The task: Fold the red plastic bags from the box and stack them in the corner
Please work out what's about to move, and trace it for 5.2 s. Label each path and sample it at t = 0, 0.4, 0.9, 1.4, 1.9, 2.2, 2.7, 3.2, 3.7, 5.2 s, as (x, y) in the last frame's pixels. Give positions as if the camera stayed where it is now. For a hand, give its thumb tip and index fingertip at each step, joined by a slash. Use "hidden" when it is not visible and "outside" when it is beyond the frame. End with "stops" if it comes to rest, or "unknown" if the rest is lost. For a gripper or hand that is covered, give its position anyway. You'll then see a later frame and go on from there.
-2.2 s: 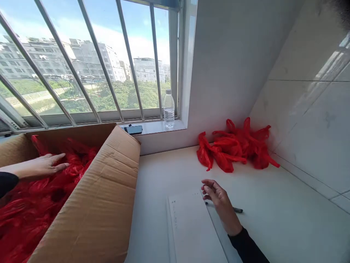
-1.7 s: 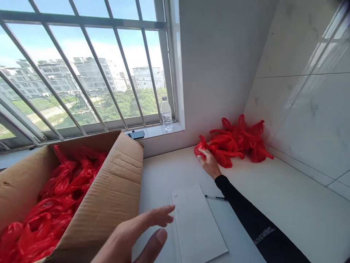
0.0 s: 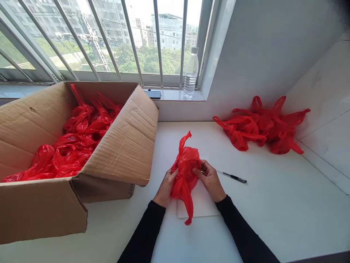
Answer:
knotted red plastic bag: (186, 172) (186, 172) (187, 172) (186, 172) (189, 173) (190, 173) (190, 173) (190, 172) (195, 170) (192, 170)
left hand: (184, 169)/(185, 164) (184, 168)/(187, 167) (183, 166)/(184, 170) (184, 167)/(186, 166) (186, 171)/(186, 170) (182, 166)/(186, 166) (189, 175)/(187, 170) (186, 170)/(187, 171) (193, 183)/(194, 164) (186, 171)/(188, 163)
right hand: (194, 168)/(193, 165) (196, 167)/(195, 164) (198, 165)/(196, 162) (198, 165)/(195, 167) (199, 166)/(197, 159) (200, 165)/(199, 162) (199, 166)/(198, 163) (198, 169)/(199, 160) (203, 164)/(204, 157) (198, 169)/(200, 160)

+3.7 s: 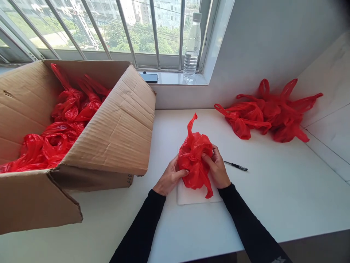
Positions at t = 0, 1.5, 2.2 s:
left hand: (193, 173)/(193, 154) (185, 161)/(187, 153) (186, 163)/(186, 155)
right hand: (204, 154)/(205, 146) (198, 158)/(200, 149) (196, 164)/(201, 144)

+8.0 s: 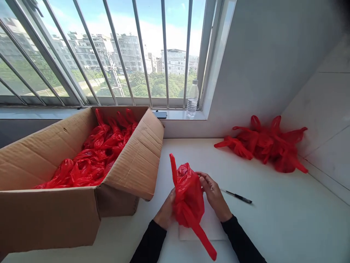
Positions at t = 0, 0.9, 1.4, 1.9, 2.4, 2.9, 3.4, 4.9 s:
knotted red plastic bag: (188, 196) (194, 202) (193, 205) (189, 198) (195, 205) (195, 202) (193, 206) (192, 201)
left hand: (185, 187)/(190, 186) (195, 192)/(194, 181) (195, 194)/(195, 185) (184, 185)/(185, 178) (191, 197)/(196, 182) (193, 194)/(192, 179) (191, 193)/(193, 187) (184, 189)/(187, 179)
right hand: (202, 176)/(196, 173) (200, 182)/(198, 184) (198, 188)/(195, 181) (196, 186)/(194, 184) (201, 183)/(200, 181) (201, 182)/(199, 174) (199, 186)/(197, 182) (198, 185)/(196, 182)

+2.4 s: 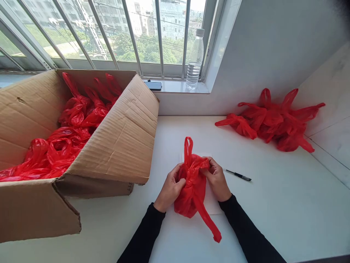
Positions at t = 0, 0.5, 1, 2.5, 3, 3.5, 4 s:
left hand: (188, 180)/(194, 164) (191, 176)/(190, 161) (188, 175)/(191, 169) (181, 172)/(184, 161) (188, 173)/(189, 162) (188, 173)/(191, 165) (191, 176)/(191, 161)
right hand: (200, 166)/(199, 163) (200, 164)/(197, 155) (197, 169)/(195, 164) (196, 168)/(194, 164) (201, 165)/(197, 162) (195, 172)/(193, 170) (200, 166)/(200, 164)

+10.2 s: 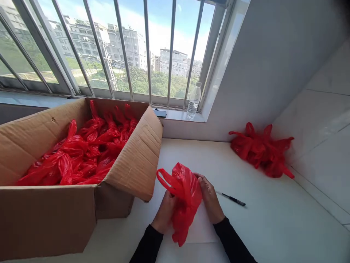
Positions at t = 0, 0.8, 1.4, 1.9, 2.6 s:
knotted red plastic bag: (185, 197) (192, 206) (191, 207) (192, 201) (190, 198)
left hand: (188, 193)/(187, 196) (191, 196)/(191, 192) (190, 195)/(187, 201) (190, 190)/(190, 183) (183, 184)/(185, 180)
right hand: (199, 179)/(193, 175) (198, 186)/(195, 184) (198, 186)/(195, 181) (199, 186)/(197, 183) (198, 187)/(193, 179)

